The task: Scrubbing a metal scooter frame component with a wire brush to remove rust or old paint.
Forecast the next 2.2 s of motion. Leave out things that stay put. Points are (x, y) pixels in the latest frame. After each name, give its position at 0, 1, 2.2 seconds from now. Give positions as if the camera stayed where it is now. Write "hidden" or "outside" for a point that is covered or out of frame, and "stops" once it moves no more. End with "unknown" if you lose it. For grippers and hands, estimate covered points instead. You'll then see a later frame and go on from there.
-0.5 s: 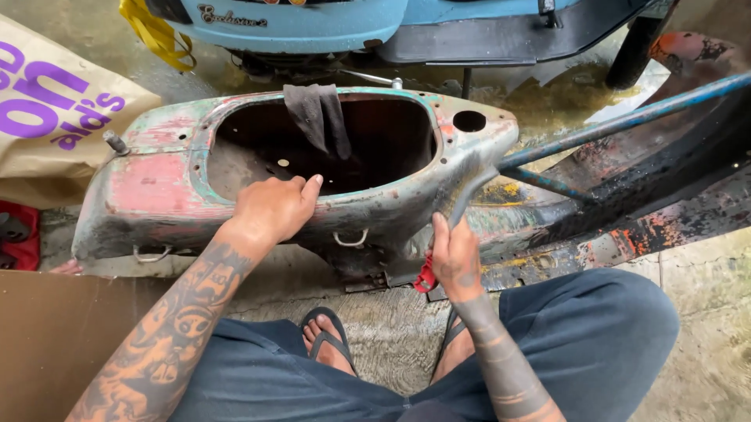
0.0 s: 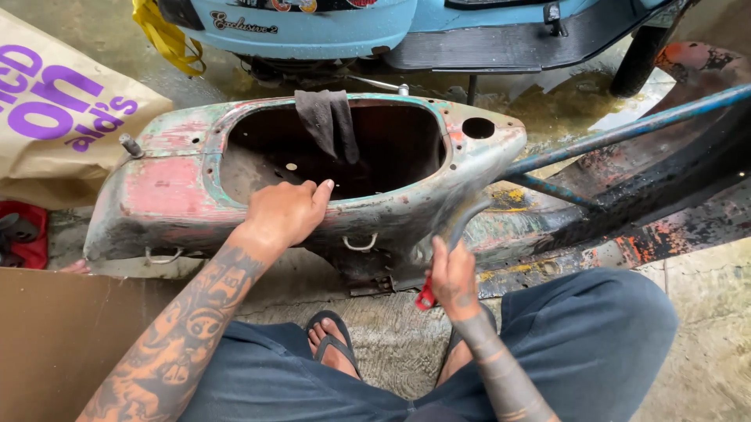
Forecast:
wire brush with red and grey handle: (447, 250) (441, 267) (447, 251)

